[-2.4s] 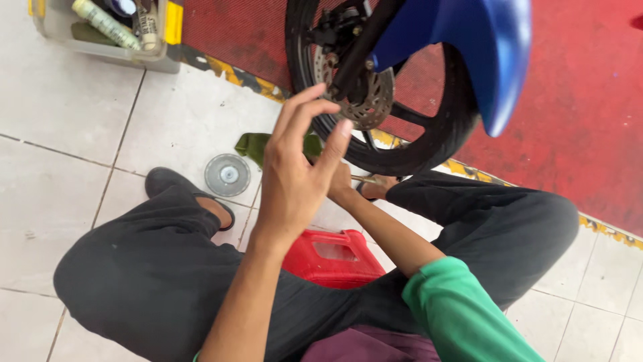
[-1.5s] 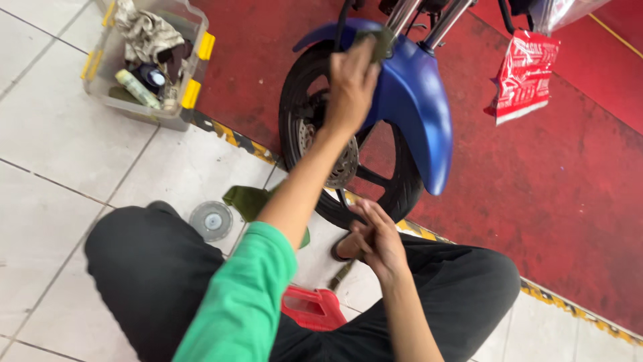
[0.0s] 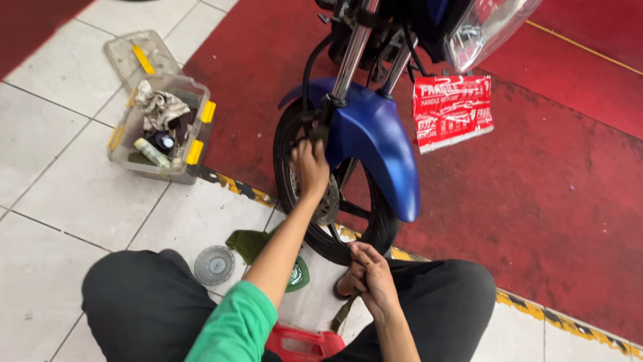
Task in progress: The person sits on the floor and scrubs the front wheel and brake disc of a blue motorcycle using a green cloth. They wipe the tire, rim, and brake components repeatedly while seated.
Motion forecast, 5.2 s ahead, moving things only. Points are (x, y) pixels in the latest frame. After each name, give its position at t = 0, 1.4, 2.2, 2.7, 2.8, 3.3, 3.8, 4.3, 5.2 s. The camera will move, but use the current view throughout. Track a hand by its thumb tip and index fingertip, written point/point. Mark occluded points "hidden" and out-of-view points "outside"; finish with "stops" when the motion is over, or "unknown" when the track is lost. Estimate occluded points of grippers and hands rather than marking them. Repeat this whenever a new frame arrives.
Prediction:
small dark green scrubbing cloth: (318, 134) (316, 126) (300, 140) (292, 43) (324, 25) (322, 45) (333, 38) (343, 26) (306, 112)
left hand: (322, 134)/(314, 130) (320, 138)/(318, 132) (294, 147)/(312, 134) (300, 52)/(290, 35) (322, 49)/(330, 19) (326, 46)/(321, 43) (330, 16)/(331, 38) (337, 45)/(333, 22) (292, 118)/(307, 97)
right hand: (356, 248)/(351, 246) (350, 248)/(345, 249) (356, 249)/(350, 249) (357, 248)/(351, 247) (355, 247)/(349, 248) (350, 251)/(346, 249) (339, 250)/(336, 252) (344, 254)/(341, 256) (338, 255)/(335, 257)

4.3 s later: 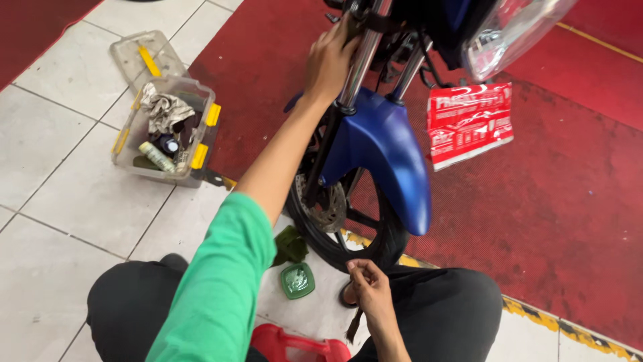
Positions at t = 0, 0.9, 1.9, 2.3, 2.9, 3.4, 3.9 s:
small dark green scrubbing cloth: (353, 26) (313, 115) (315, 96) (311, 110) (334, 91) (344, 116) (340, 147)
thin brown cleaning brush: (356, 321) (353, 320) (351, 321) (353, 321) (348, 319) (337, 285) hidden
left hand: (347, 46)/(343, 22) (299, 122)/(314, 100) (302, 104)/(319, 92) (308, 130)/(315, 112) (337, 99)/(336, 102) (339, 135)/(343, 112) (339, 164)/(336, 149)
right hand: (351, 264)/(348, 266) (345, 265)/(342, 267) (344, 264)/(341, 266) (346, 264)/(344, 267) (337, 263)/(334, 265) (349, 256)/(335, 254) (358, 265)/(358, 259)

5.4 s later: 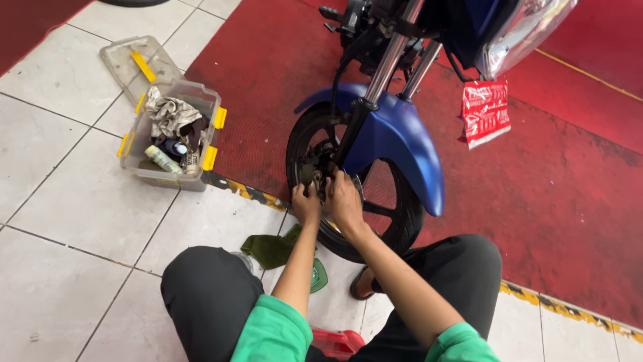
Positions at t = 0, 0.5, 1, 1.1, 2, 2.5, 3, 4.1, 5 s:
small dark green scrubbing cloth: (307, 176) (305, 180) (297, 188) (305, 187) (306, 176) (296, 181) (315, 159) (292, 162) hidden
thin brown cleaning brush: (332, 171) (323, 203) (330, 197) (329, 209) (327, 170) (325, 174) (335, 185) (386, 257) (394, 260)
left hand: (313, 180)/(306, 181) (310, 182)/(302, 185) (302, 188)/(296, 190) (308, 190)/(304, 190) (306, 181)/(298, 176) (297, 185)/(292, 179) (319, 169)/(313, 160) (294, 169)/(287, 161) (320, 149)/(332, 143)
right hand: (329, 181)/(335, 179) (324, 221)/(326, 204) (328, 205)/(334, 198) (328, 212)/(334, 209) (327, 185)/(331, 177) (322, 179)/(328, 171) (337, 207)/(341, 191) (388, 273)/(390, 258) (401, 283)/(402, 268)

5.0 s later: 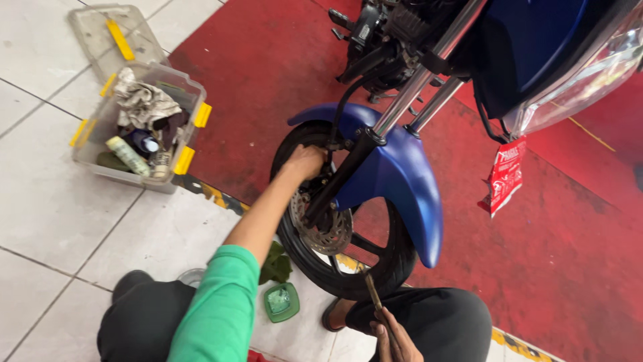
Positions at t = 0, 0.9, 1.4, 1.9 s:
thin brown cleaning brush: (376, 299) (383, 307) (385, 308) (380, 304)
left hand: (311, 163)/(325, 159) (290, 167)/(319, 152) (304, 161)/(314, 147) (312, 160)/(317, 154)

